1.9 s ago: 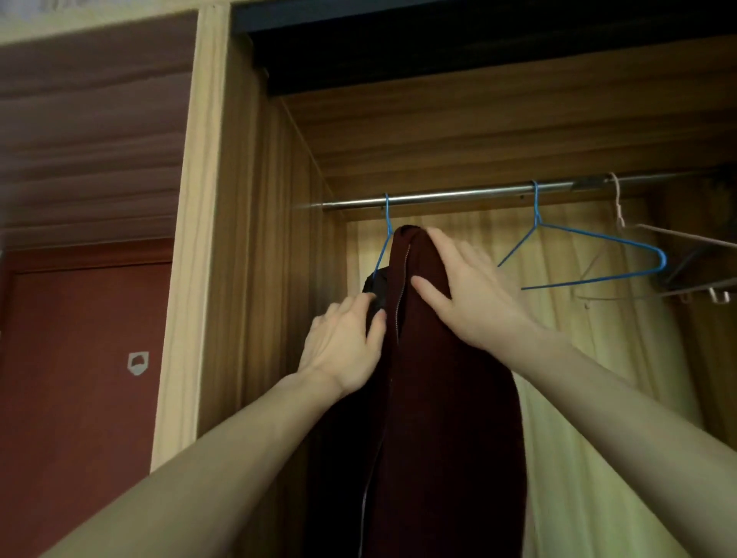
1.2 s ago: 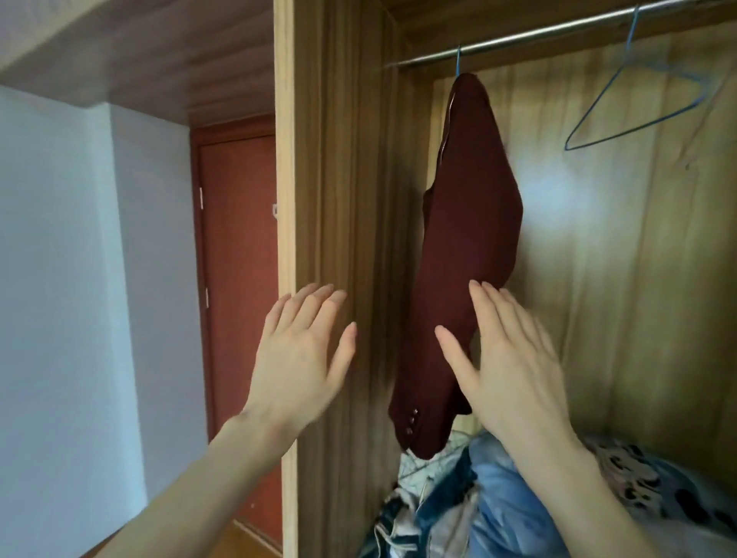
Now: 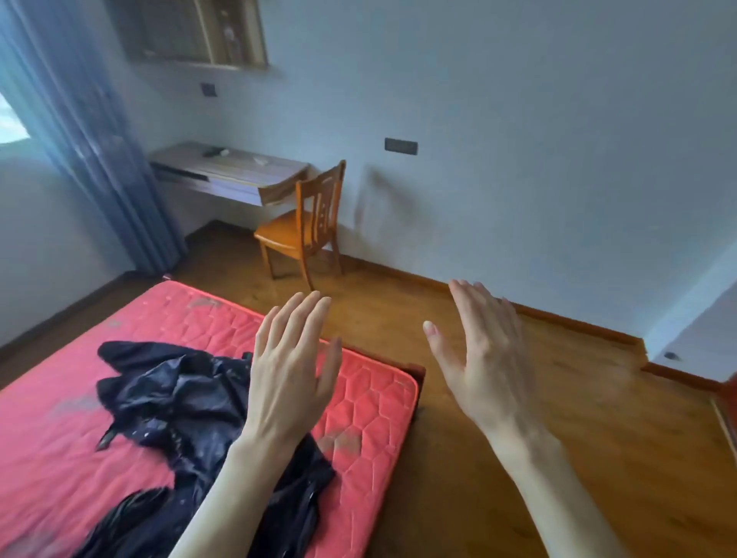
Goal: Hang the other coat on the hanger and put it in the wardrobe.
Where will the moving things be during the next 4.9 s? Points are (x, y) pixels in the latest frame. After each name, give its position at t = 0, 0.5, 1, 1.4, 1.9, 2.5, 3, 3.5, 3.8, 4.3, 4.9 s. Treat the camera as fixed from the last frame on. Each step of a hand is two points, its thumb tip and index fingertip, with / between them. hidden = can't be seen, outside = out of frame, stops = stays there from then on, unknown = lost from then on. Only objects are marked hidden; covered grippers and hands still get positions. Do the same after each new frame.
dark navy coat: (201, 426) (201, 426) (201, 426) (201, 426) (201, 426) (201, 426) (245, 393) (241, 386) (233, 365) (195, 316) (149, 289)
left hand: (334, 334)/(324, 299) (157, 387)/(137, 365) (178, 366)/(159, 354) (186, 398)/(171, 390) (235, 412)/(229, 406) (262, 395)/(264, 390) (258, 404)/(269, 398) (257, 395)/(264, 389) (243, 379)/(255, 371) (177, 357)/(185, 326) (63, 308)/(59, 293)
right hand: (432, 323)/(456, 282) (243, 334)/(250, 298) (246, 318)/(247, 298) (250, 352)/(252, 335) (288, 394)/(288, 385) (278, 427)/(289, 414) (283, 433)/(284, 427) (278, 423)/(288, 415) (277, 402)/(286, 405) (232, 361)/(242, 351) (178, 301)/(193, 298)

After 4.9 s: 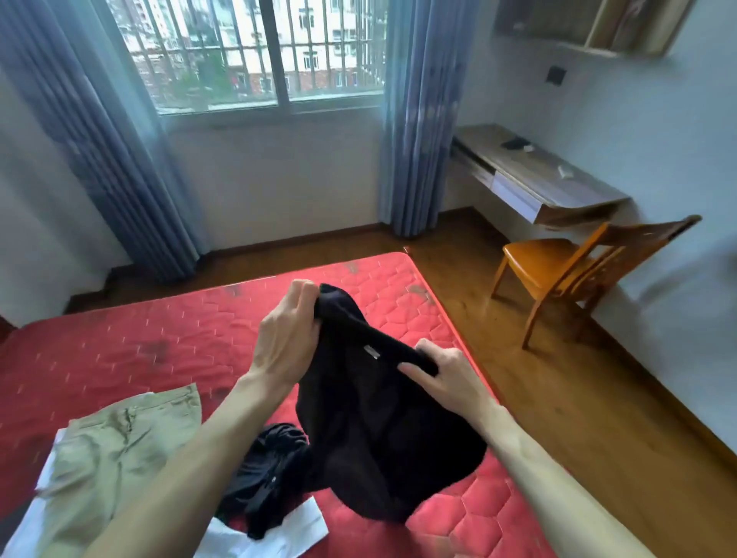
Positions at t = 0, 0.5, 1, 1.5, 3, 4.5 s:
dark navy coat: (380, 414) (366, 371) (378, 360) (375, 348) (346, 401) (344, 399)
left hand: (309, 316)/(313, 302) (299, 287)/(320, 245) (294, 252)/(288, 228) (263, 298)/(272, 274) (224, 285)/(218, 279) (273, 305)/(257, 314)
right hand: (401, 363)/(417, 367) (419, 220)/(409, 219) (427, 228)/(435, 220) (428, 228)/(436, 216) (424, 299)/(414, 268) (429, 256)/(410, 246)

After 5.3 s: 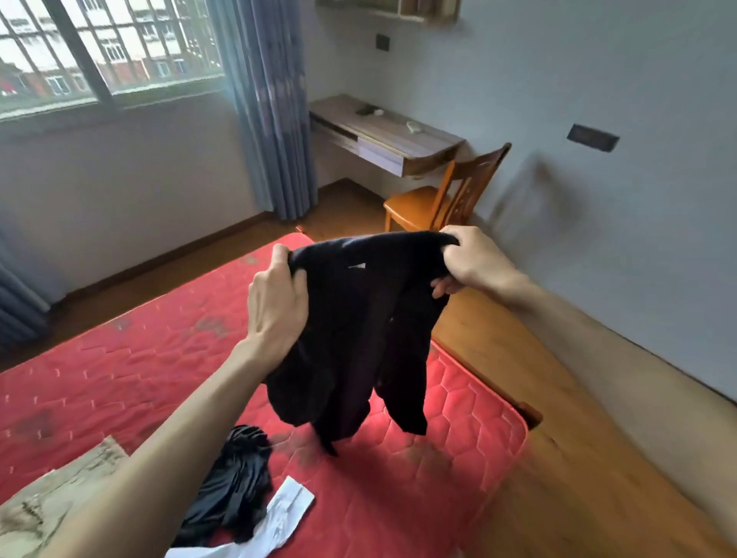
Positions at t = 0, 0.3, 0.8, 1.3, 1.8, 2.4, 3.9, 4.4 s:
dark navy coat: (357, 328) (417, 339) (571, 400) outside outside hidden hidden hidden
left hand: (294, 267)/(294, 262) (358, 265)/(356, 260) (487, 270)/(480, 264) outside outside unknown
right hand: (456, 249)/(428, 251) (534, 254)/(511, 259) (729, 302)/(722, 297) outside unknown

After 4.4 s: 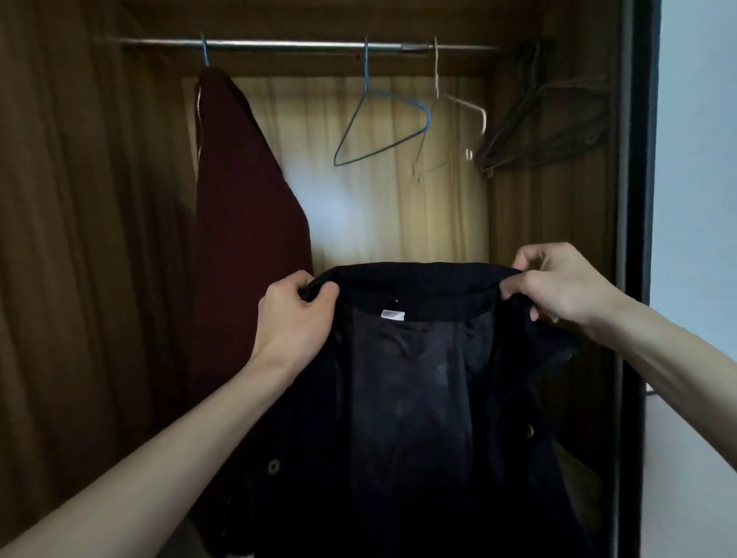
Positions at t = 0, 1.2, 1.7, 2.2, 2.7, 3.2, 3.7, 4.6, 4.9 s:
dark navy coat: (403, 420) (414, 339) (400, 314) (372, 298) (345, 296) (334, 313) (343, 345) (342, 426) (363, 473)
blue wire hanger: (375, 121) (375, 121) (375, 121) (375, 121) (370, 112) (373, 194) (453, 219) (513, 318) (439, 363)
left hand: (327, 285)/(321, 306) (383, 204)/(355, 227) (381, 170)/(357, 194) (379, 174)/(353, 197) (352, 180)/(323, 202) (342, 189)/(317, 211) (357, 202)/(330, 220) (336, 236)/(286, 259) (375, 252)/(327, 270)
right hand: (503, 291)/(517, 290) (492, 262)/(499, 249) (457, 259)/(476, 253) (391, 80)/(413, 63) (394, 114)/(393, 114) (373, 163)/(379, 175) (463, 147)/(454, 178) (500, 243)/(500, 273) (405, 286)/(410, 317)

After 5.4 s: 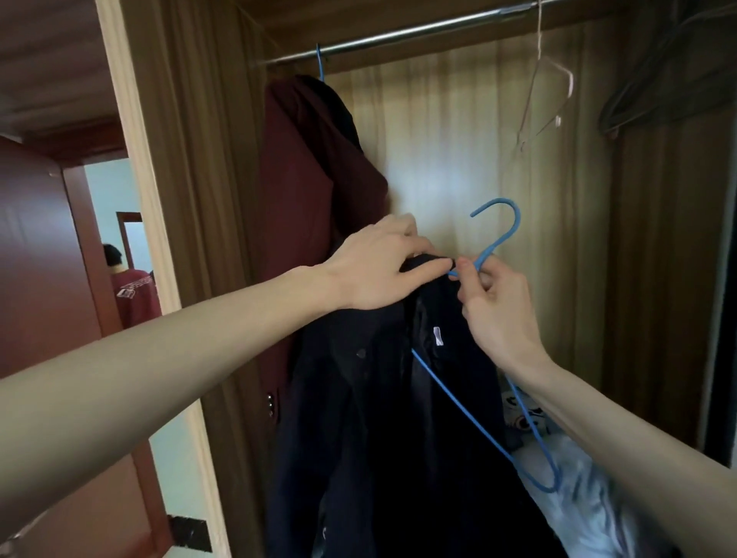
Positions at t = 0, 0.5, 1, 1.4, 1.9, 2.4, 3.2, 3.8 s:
dark navy coat: (386, 426) (382, 423) (371, 403) (378, 422) (418, 439) (411, 428) (419, 414) (423, 417)
blue wire hanger: (474, 334) (467, 322) (444, 268) (416, 276) (379, 326) (408, 282) (412, 277) (397, 284)
left hand: (441, 260)/(427, 269) (438, 247)/(401, 276) (410, 205)/(375, 235) (381, 217)/(350, 245) (353, 284)/(328, 296) (385, 251)/(363, 266) (371, 283)/(353, 266) (378, 253)/(361, 274)
right hand: (463, 259)/(455, 282) (464, 255)/(440, 285) (436, 392)/(438, 366) (474, 406)/(469, 395) (519, 308)/(520, 307) (466, 289)/(478, 308) (454, 264)/(465, 252) (447, 261)/(448, 253)

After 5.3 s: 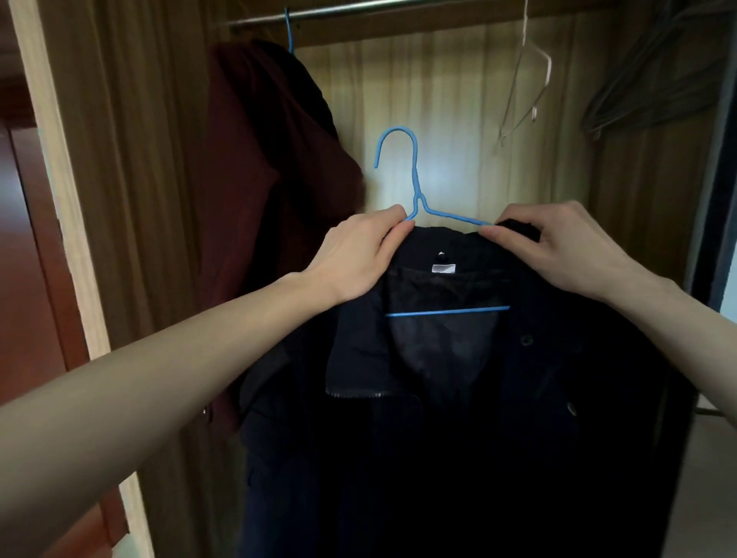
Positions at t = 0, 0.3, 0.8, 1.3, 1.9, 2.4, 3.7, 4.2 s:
dark navy coat: (449, 403) (461, 376) (457, 333) (470, 264) (443, 216) (430, 211) (368, 282) (368, 282)
blue wire hanger: (432, 247) (455, 222) (442, 181) (423, 84) (386, 43) (373, 53) (292, 42) hidden
left hand: (408, 223)/(390, 241) (428, 198)/(405, 221) (409, 174)/(391, 198) (405, 124)/(403, 106) (360, 70)/(371, 77) (353, 85)/(355, 83) (323, 289)/(323, 256) outside/(472, 489)
right hand: (486, 229)/(495, 246) (495, 210)/(506, 226) (483, 156)/(496, 174) (455, 41)/(483, 21) (427, 3)/outside (416, 31)/(421, 18) (382, 272)/(422, 215) outside

